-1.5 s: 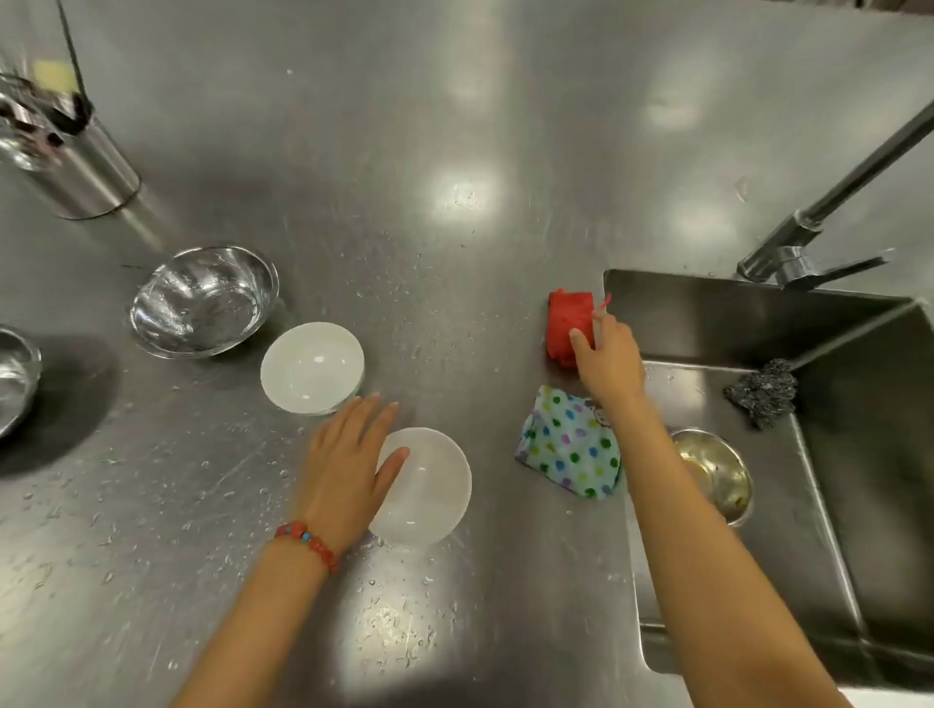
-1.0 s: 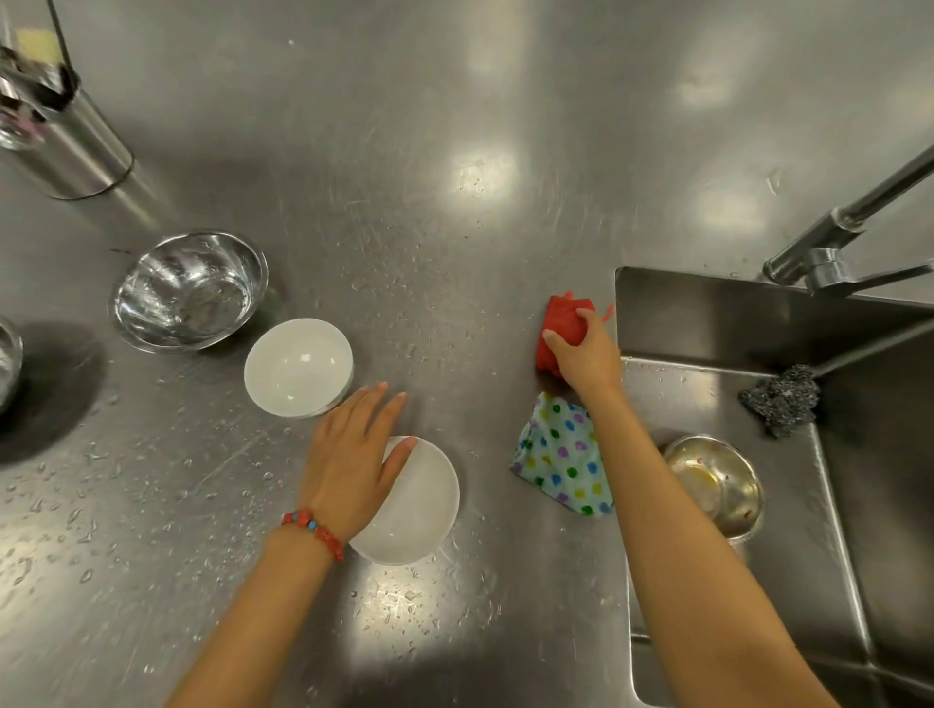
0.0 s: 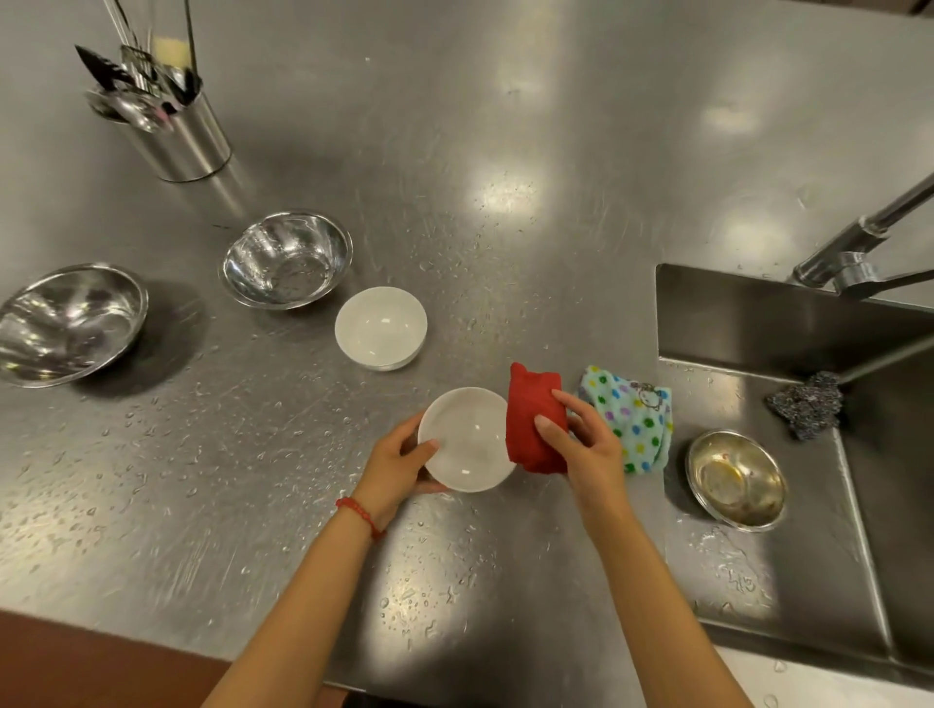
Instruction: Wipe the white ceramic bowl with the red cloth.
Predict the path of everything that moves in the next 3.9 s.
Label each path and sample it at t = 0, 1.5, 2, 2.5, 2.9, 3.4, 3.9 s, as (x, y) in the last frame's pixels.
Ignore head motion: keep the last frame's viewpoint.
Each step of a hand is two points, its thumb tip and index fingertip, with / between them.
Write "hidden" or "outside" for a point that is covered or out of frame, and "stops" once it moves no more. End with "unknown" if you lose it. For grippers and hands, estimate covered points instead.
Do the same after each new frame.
red cloth: (536, 419) (485, 438) (499, 455) (504, 461) (549, 452) (496, 419) (414, 362)
white ceramic bowl: (470, 438) (494, 451) (503, 467) (521, 475) (503, 457) stops
left hand: (439, 440)/(439, 407) (455, 425)/(477, 404) (472, 441)/(493, 421) (483, 448)/(506, 433) (469, 429)/(481, 417) (414, 410)/(431, 422) (353, 323)/(361, 316)
right hand: (537, 417)/(553, 388) (489, 438)/(489, 422) (506, 456)/(506, 431) (502, 459)/(500, 437) (547, 448)/(559, 424) (494, 416)/(507, 393) (415, 360)/(429, 344)

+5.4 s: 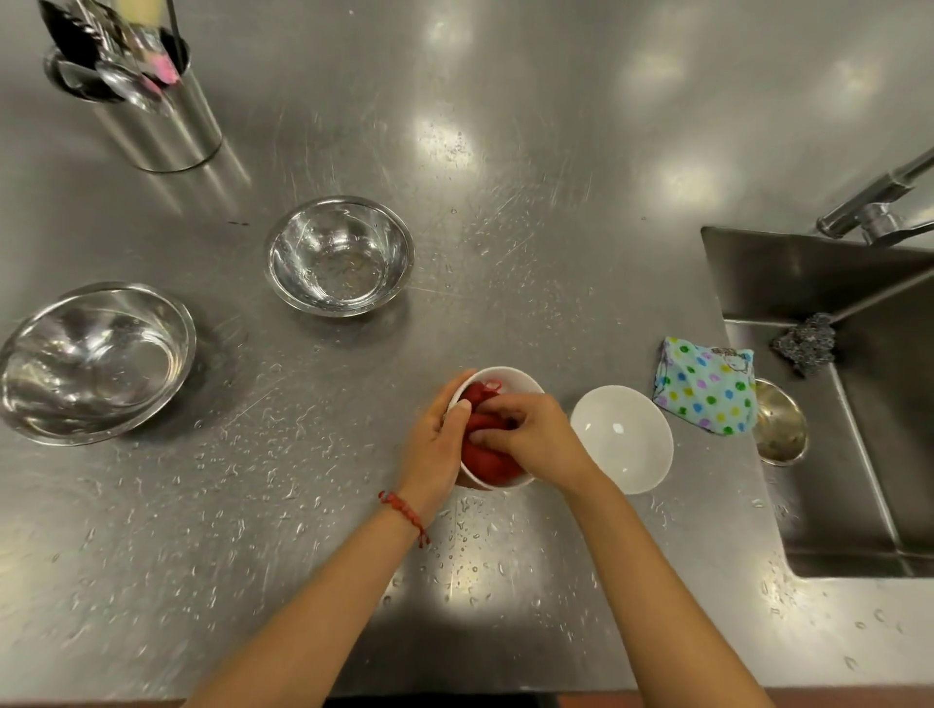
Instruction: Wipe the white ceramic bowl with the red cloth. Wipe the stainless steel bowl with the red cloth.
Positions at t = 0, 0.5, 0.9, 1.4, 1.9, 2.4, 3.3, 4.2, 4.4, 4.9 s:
red cloth: (489, 436) (489, 451) (538, 409) (485, 395) (175, 395) (122, 356) (78, 388) (84, 406) (94, 413) (195, 312)
white ceramic bowl: (496, 426) (495, 437) (495, 407) stops
large stainless steel bowl: (96, 363) (96, 363) (96, 363) (96, 363) (96, 363) (96, 361) (120, 374) (116, 374) (113, 369) (99, 376)
left hand: (467, 400)/(484, 373) (461, 409)/(473, 386) (452, 386)/(459, 372) (384, 383)/(402, 393) outside (20, 367)/(7, 395) (31, 373)/(39, 401) (34, 374)/(36, 403) (37, 373)/(27, 405) (29, 378)/(10, 412)
right hand: (469, 431)/(462, 408) (483, 446)/(477, 427) (539, 402)/(544, 380) (485, 391)/(493, 365) (173, 400)/(180, 372) (108, 363)/(129, 334) (63, 393)/(70, 375) (73, 405)/(80, 382) (83, 420)/(91, 388) (188, 311)/(203, 288)

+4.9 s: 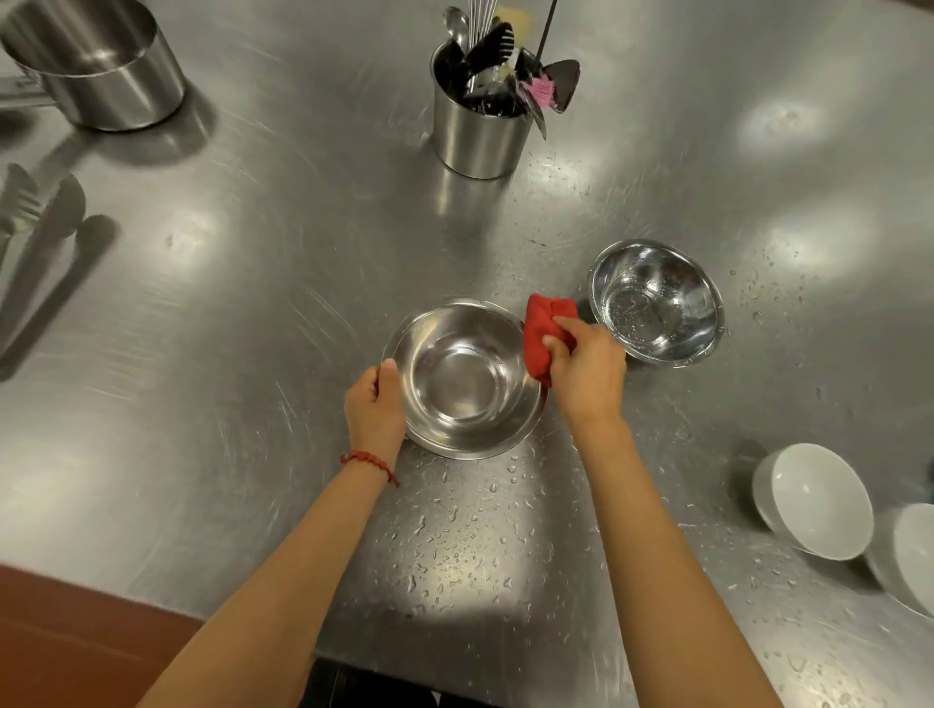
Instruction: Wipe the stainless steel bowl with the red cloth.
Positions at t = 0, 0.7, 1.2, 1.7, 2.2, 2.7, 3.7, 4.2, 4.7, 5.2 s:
red cloth: (547, 336) (420, 345) (628, 348) (677, 300) (614, 302) (620, 286) (665, 319) (657, 345) (638, 300) (702, 278)
large stainless steel bowl: (464, 378) (472, 387) (471, 403) stops
small stainless steel bowl: (655, 302) (655, 302) (655, 302) (643, 306) (646, 315) (653, 316) (654, 326) (651, 333) (656, 331) (664, 338)
left hand: (388, 360)/(387, 393) (393, 370)/(398, 402) (495, 301)/(492, 297) (591, 286)/(570, 291) (584, 281)/(599, 306) (587, 283)/(602, 310) (606, 269)/(604, 292) (611, 273)/(605, 293) (610, 275)/(609, 298) (615, 283)/(619, 307)
right hand: (548, 335)/(556, 314) (417, 347)/(417, 325) (632, 344)/(645, 321) (678, 294)/(683, 280) (616, 301)/(616, 289) (620, 284)/(622, 273) (679, 321)/(670, 319) (679, 341)/(663, 335) (637, 297)/(637, 286) (708, 287)/(708, 270)

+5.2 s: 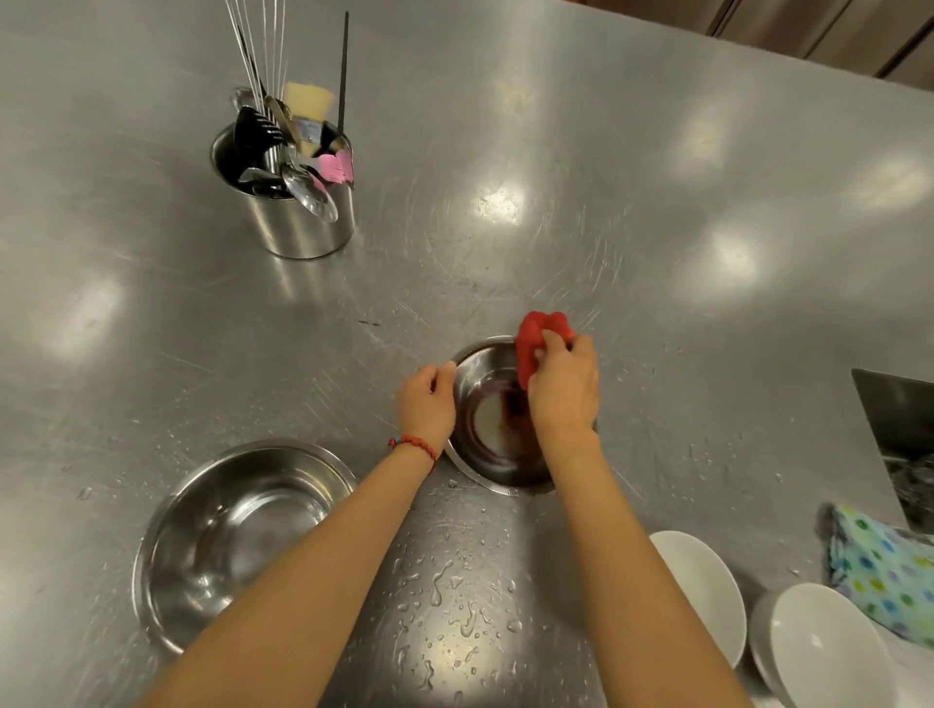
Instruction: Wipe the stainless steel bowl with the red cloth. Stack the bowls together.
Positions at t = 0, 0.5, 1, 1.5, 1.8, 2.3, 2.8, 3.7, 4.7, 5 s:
red cloth: (540, 346) (535, 445) (549, 470) (780, 494) (865, 466) (835, 417) (849, 420) stops
white ceramic bowl: (823, 651) (823, 651) (823, 651) (823, 651) (823, 651) (823, 651) (823, 651) (827, 667) (798, 626) (671, 609)
white ceramic bowl: (690, 600) (690, 600) (690, 600) (690, 600) (690, 600) (690, 600) (690, 600) (687, 609) (614, 573) (468, 586)
small stainless steel bowl: (515, 415) (520, 415) (536, 378) stops
left hand: (447, 362)/(445, 393) (445, 374)/(449, 409) (464, 395)/(445, 394) (668, 474)/(655, 431) (779, 467)/(762, 425) (784, 454)/(765, 419) (813, 496)/(792, 451) (712, 645)/(666, 591) (603, 635)/(583, 585) (439, 664)/(423, 613)
right hand: (546, 356)/(547, 335) (540, 443)/(544, 423) (558, 467)/(568, 444) (795, 492)/(799, 469) (876, 464)/(875, 446) (846, 415)/(844, 397) (922, 513)/(916, 487) (879, 706)/(859, 655) (836, 640)/(822, 600) (707, 606)/(701, 577)

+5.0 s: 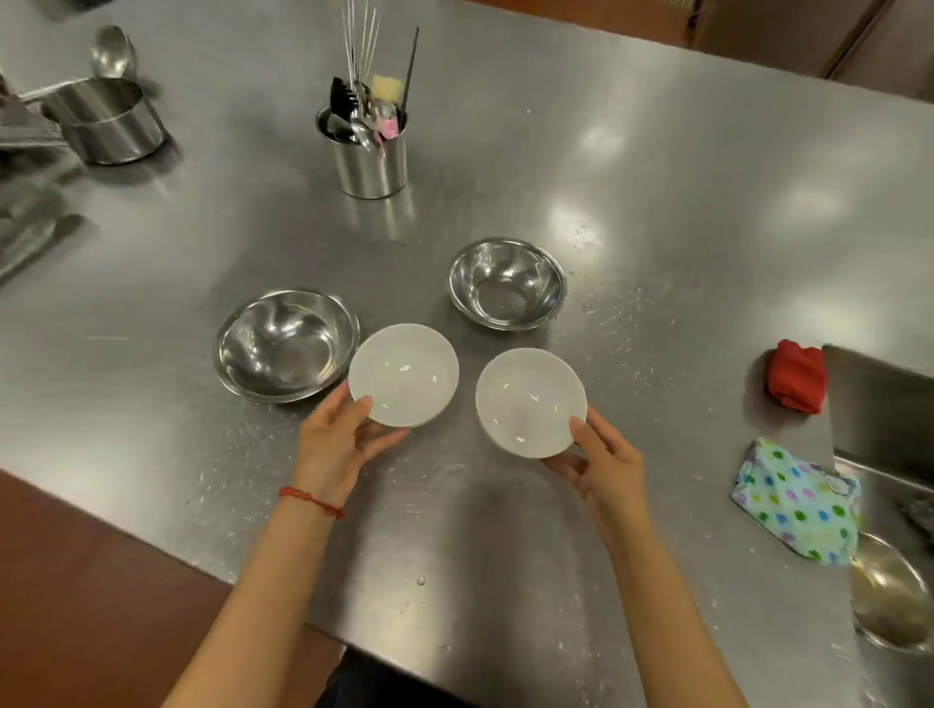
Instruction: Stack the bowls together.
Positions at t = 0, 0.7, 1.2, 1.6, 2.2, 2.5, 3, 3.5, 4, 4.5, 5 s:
white ceramic bowl: (531, 401) (277, 317) (280, 342) (275, 378) (275, 378) (278, 379) (365, 322) (491, 297) (496, 305) (497, 317) (405, 279)
white ceramic bowl: (404, 375) (184, 292) (233, 306) (286, 334) (292, 341) (292, 339) (377, 279) (498, 259) (502, 268) (501, 278) (407, 239)
large stainless steel bowl: (286, 345) (286, 345) (286, 345) (286, 345) (295, 350) (296, 348) (379, 294) (500, 273) (505, 281) (504, 290) (413, 251)
left hand: (370, 401)/(368, 371) (137, 307)/(145, 286) (184, 310)/(192, 289) (239, 325)/(248, 305) (223, 339)/(226, 334) (236, 350)/(236, 345) (309, 287)/(311, 281) (442, 265)/(441, 266) (451, 277)/(447, 276) (449, 288)/(447, 285) (357, 251)/(357, 248)
right hand: (568, 421)/(567, 398) (316, 328)/(323, 312) (317, 342)/(326, 339) (364, 346)/(387, 343) (351, 358)/(344, 356) (357, 358)/(348, 344) (442, 308)/(446, 302) (556, 292)/(550, 287) (557, 294)/(549, 298) (556, 305)/(550, 304) (467, 266)/(464, 279)

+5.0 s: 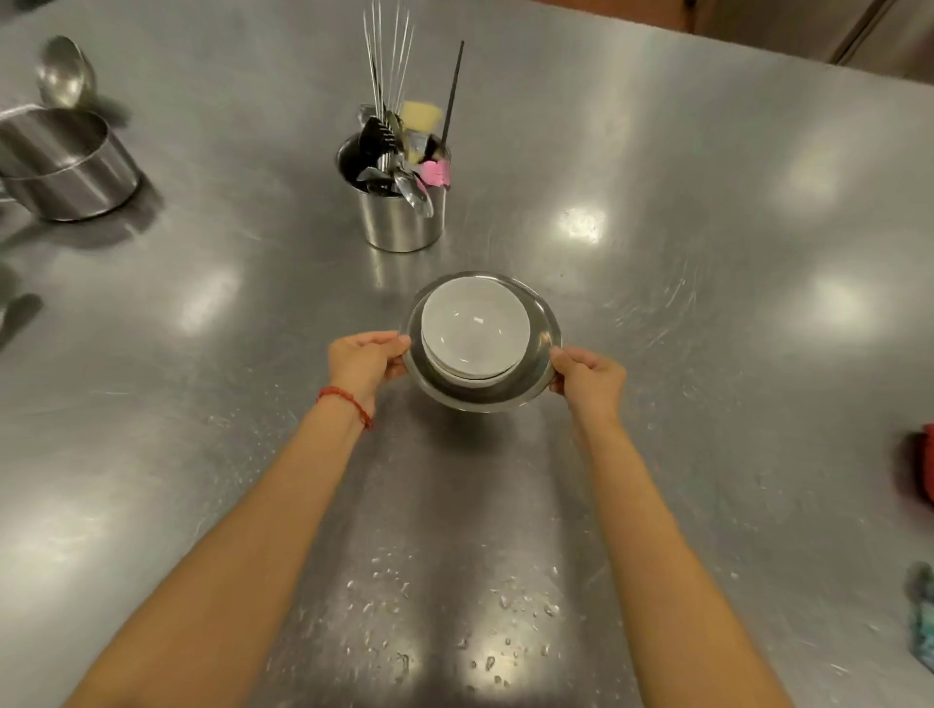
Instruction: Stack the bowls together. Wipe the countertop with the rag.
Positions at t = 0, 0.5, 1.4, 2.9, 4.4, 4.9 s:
white ceramic bowl: (474, 380) (348, 335) (361, 326) stops
white ceramic bowl: (474, 327) (352, 289) stops
large stainless steel bowl: (482, 342) (360, 305) (370, 302) stops
polka-dot rag: (924, 620) (924, 620) (924, 620) (858, 618) (704, 530) (756, 490)
left hand: (408, 342)/(406, 336) (293, 306)/(294, 305) (582, 473)/(577, 439) (768, 614)/(719, 565) (548, 585)/(544, 533) (603, 527)/(599, 479)
right hand: (550, 357)/(546, 371) (421, 315)/(417, 326) (689, 502)/(705, 478) (921, 633)/outside (669, 519)/(679, 484) (726, 477)/(730, 448)

